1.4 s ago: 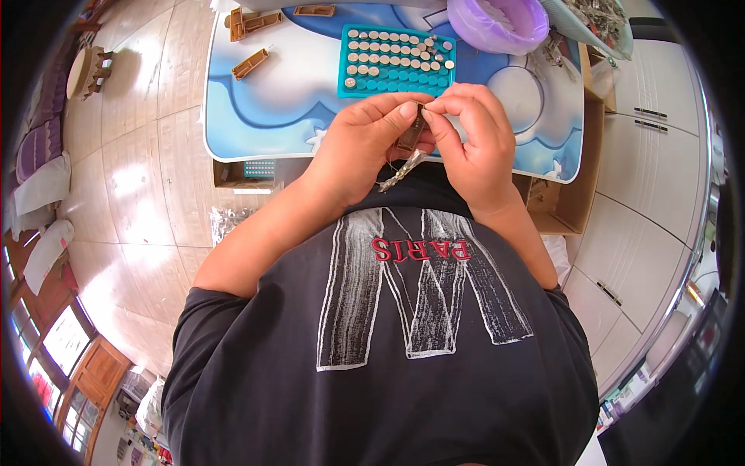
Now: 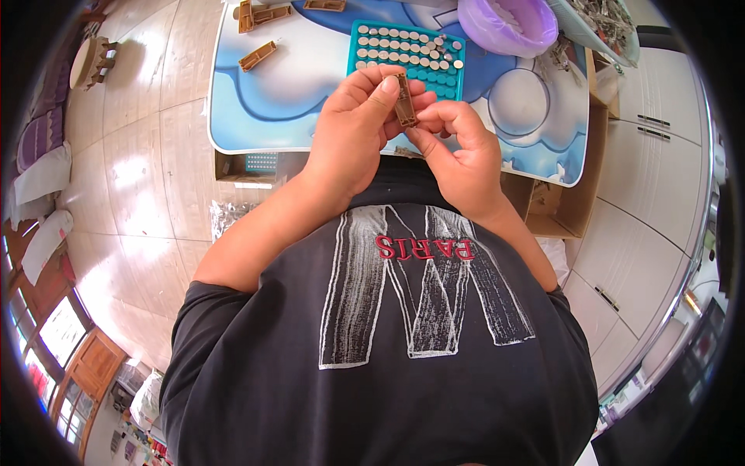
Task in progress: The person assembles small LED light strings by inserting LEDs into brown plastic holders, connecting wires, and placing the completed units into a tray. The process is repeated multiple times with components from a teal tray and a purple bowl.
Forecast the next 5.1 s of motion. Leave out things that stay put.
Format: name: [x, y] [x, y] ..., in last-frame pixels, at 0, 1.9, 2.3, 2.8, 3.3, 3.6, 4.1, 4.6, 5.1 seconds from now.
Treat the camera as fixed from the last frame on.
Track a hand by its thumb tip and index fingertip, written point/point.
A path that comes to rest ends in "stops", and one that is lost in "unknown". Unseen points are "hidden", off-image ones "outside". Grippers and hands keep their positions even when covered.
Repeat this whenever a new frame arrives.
brown plastic holder base: [404, 101] [387, 118] [391, 114] [385, 116] [390, 115] [389, 117] [388, 119] [378, 117] [381, 118]
bundled LED wire string: [406, 153] [407, 158] [409, 158] [407, 158] [410, 159] [409, 160] [407, 161] [397, 169] [402, 169]
silver button battery: [445, 64] [445, 64] [444, 67] [385, 96] [393, 98] hidden hidden hidden hidden
silver button battery: [459, 64] [459, 64] [459, 64] [459, 64] [422, 81] [397, 93] [387, 98] hidden hidden
left hand: [387, 77]/[405, 71] [382, 95]/[401, 93] [381, 94]/[399, 95] [380, 96]/[398, 95] [383, 95]/[399, 95] [381, 96]/[401, 96] [383, 98]/[399, 98] [372, 93]/[391, 98] [376, 93]/[394, 98]
right hand: [413, 133]/[424, 120] [404, 106]/[409, 97] [446, 73]/[452, 67] [400, 109]/[398, 95] [447, 80]/[453, 71] [406, 98]/[414, 94] [397, 101]/[403, 98] [413, 90]/[406, 73] outside

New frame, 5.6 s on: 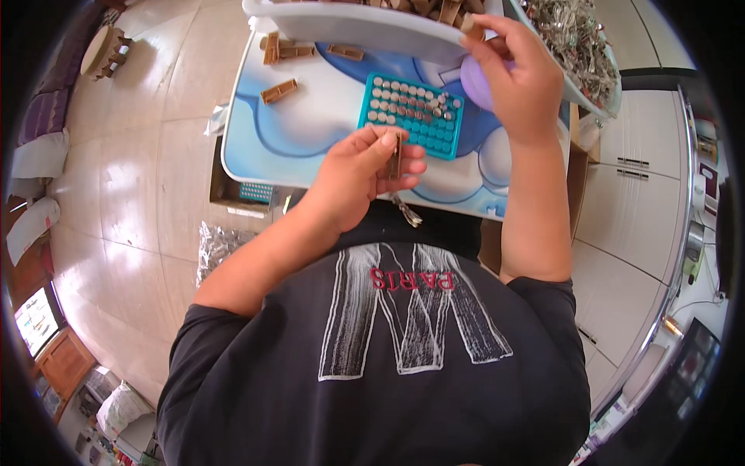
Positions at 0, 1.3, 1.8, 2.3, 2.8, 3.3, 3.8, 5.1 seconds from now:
brown plastic holder base: [396, 157] [402, 170] [401, 170] [401, 169] [414, 161] [429, 171] [432, 167] [406, 178]
brown plastic cover: [471, 27] [418, 169] [409, 168] [410, 168] [417, 158] [428, 169] [433, 165] [407, 177]
left hand: [388, 131]/[407, 137] [406, 139]/[421, 147] [395, 139]/[419, 148] [400, 140]/[423, 150] [426, 166]/[425, 143] [429, 151]/[426, 144] [427, 177]/[422, 171] [408, 157]/[423, 158]
right hand: [470, 48]/[470, 28] [411, 191]/[428, 141] [407, 194]/[418, 130] [408, 192]/[416, 129] [416, 181]/[425, 134] [446, 156]/[435, 152] [446, 160]/[441, 153] [499, 57]/[499, 54]

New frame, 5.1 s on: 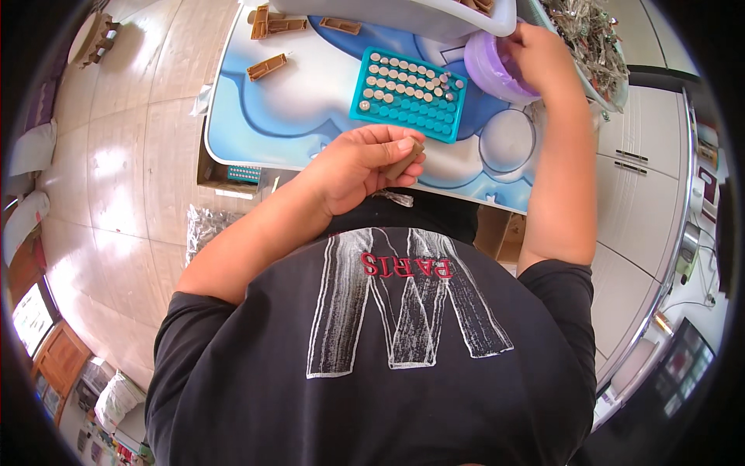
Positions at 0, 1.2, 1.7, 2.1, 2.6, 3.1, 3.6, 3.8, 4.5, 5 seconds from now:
brown plastic holder base: [403, 161] [400, 151] [400, 150] [402, 149] [403, 150] [404, 153] [407, 154] [408, 154] [409, 155] [499, 184]
bundled LED wire string: [397, 198] [399, 194] [399, 189] [399, 189] [402, 197] [402, 197] [404, 197] [403, 196] [402, 200] [449, 218]
brown plastic cover: [404, 160] [402, 149] [401, 149] [403, 148] [404, 149] [405, 151] [408, 152] [409, 153] [410, 154] [499, 183]
clear plastic pull tab: hidden [520, 81] [430, 146] [427, 143] [429, 152] [424, 147] [425, 146] [425, 146] [425, 146] hidden
left hand: [405, 138]/[421, 139] [398, 128]/[419, 132] [402, 126]/[420, 133] [399, 125]/[421, 132] [397, 125]/[423, 131] [401, 126]/[425, 134] [404, 127]/[417, 151] [408, 125]/[428, 140] [406, 129]/[431, 139] [406, 121]/[405, 113]
right hand: [505, 39]/[505, 36] [526, 87]/[527, 72] [438, 145]/[444, 127] [430, 148]/[447, 135] [438, 154]/[441, 150] [436, 152]/[442, 149] [431, 153]/[440, 149] [433, 153]/[439, 149] [429, 149]/[438, 147] [528, 185]/[507, 163]

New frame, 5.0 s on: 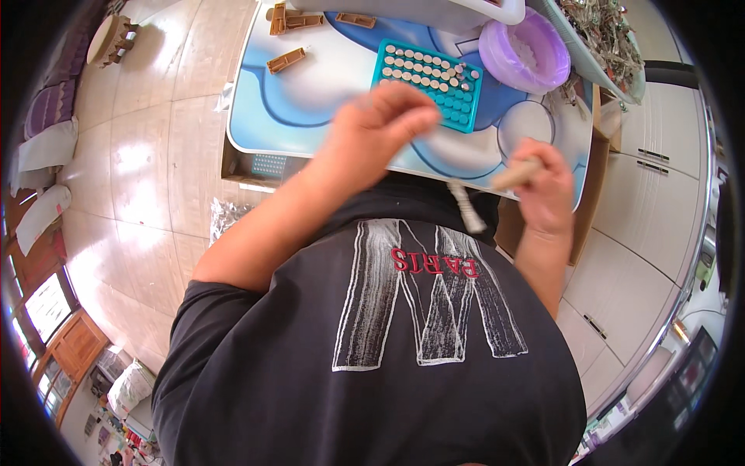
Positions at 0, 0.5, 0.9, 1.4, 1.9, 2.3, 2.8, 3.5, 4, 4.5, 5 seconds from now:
brown plastic holder base: [286, 59] [290, 55] [386, 200] [415, 175] hidden hidden hidden [403, 140] [427, 132] [439, 148] [430, 154]
bundled LED wire string: hidden [564, 93] [559, 104] [552, 134] [424, 208] [400, 194] [403, 192] [402, 232] [397, 200] [400, 184] [403, 186]
left hand: [422, 110]/[422, 104] [281, 65]/[286, 56] [396, 218]/[412, 215] [444, 150]/[467, 161] [446, 143]/[455, 159] [450, 142]/[444, 156] [445, 150]/[444, 154] [389, 96]/[413, 100] [419, 116]/[436, 101] [427, 128]/[451, 118] [426, 126]/[444, 120]
right hand: [545, 176]/[525, 155] [581, 217]/[582, 216] [552, 118]/[562, 114] [557, 165]/[552, 156] [456, 211]/[455, 202] [464, 163]/[465, 148] [459, 161]/[462, 151] [424, 178]/[421, 177] [454, 146]/[456, 138] [449, 135]/[454, 125] [444, 136]/[446, 126]

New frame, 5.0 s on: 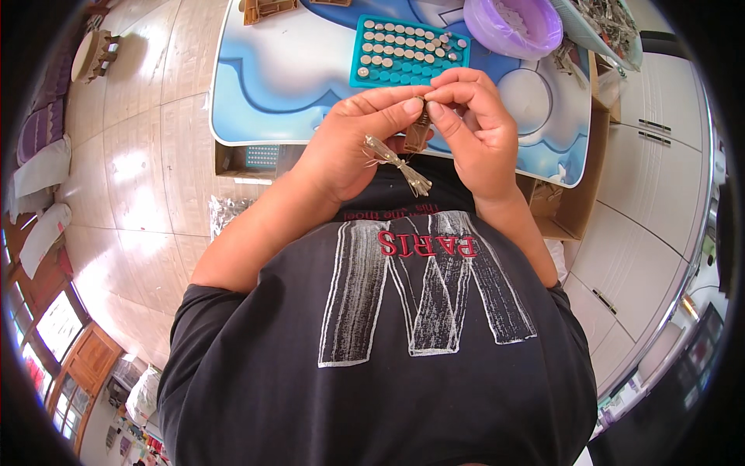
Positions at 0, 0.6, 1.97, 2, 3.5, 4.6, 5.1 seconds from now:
brown plastic holder base: [418, 128] [393, 93] [400, 92] [400, 92] [396, 123] [377, 110] [377, 113]
bundled LED wire string: [397, 165] [403, 144] [400, 160] [401, 163] [389, 168] [378, 153] [379, 154]
silver button battery: hidden hidden hidden hidden [377, 61] [387, 67] [376, 90]
left hand: [411, 99]/[431, 93] [383, 72]/[392, 63] [388, 71]/[397, 61] [389, 71]/[397, 61] [392, 102]/[409, 95] [369, 89]/[385, 89] [366, 89]/[385, 87]
right hand: [432, 108]/[433, 98] [410, 156]/[421, 123] [412, 131]/[425, 115] [413, 130]/[426, 115] [428, 88]/[430, 80] [399, 68]/[402, 61] [388, 95]/[395, 89]

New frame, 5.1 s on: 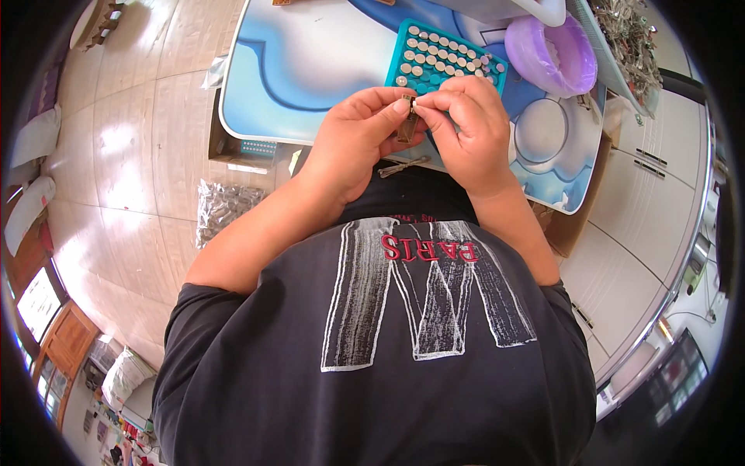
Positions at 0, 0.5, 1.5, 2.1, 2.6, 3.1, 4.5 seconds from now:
brown plastic holder base: [406, 123] [409, 119] [403, 122] [403, 120] [406, 123] [408, 124] [432, 128]
bundled LED wire string: [403, 167] [405, 165] [402, 167] [405, 169] [397, 170] [397, 170] [425, 173]
brown plastic cover: hidden hidden hidden hidden outside outside [445, 129]
silver button battery: [417, 71] [420, 72] [412, 99] hidden hidden hidden hidden
left hand: [400, 98]/[417, 97] [403, 97]/[418, 98] [400, 94]/[416, 95] [406, 99]/[419, 102] [407, 102]/[419, 103] [409, 101]/[421, 103] [423, 80]/[459, 100]
right hand: [422, 109]/[432, 104] [431, 79]/[434, 71] [422, 114]/[423, 105] [471, 33]/[468, 22] outside outside [425, 158]/[474, 90]

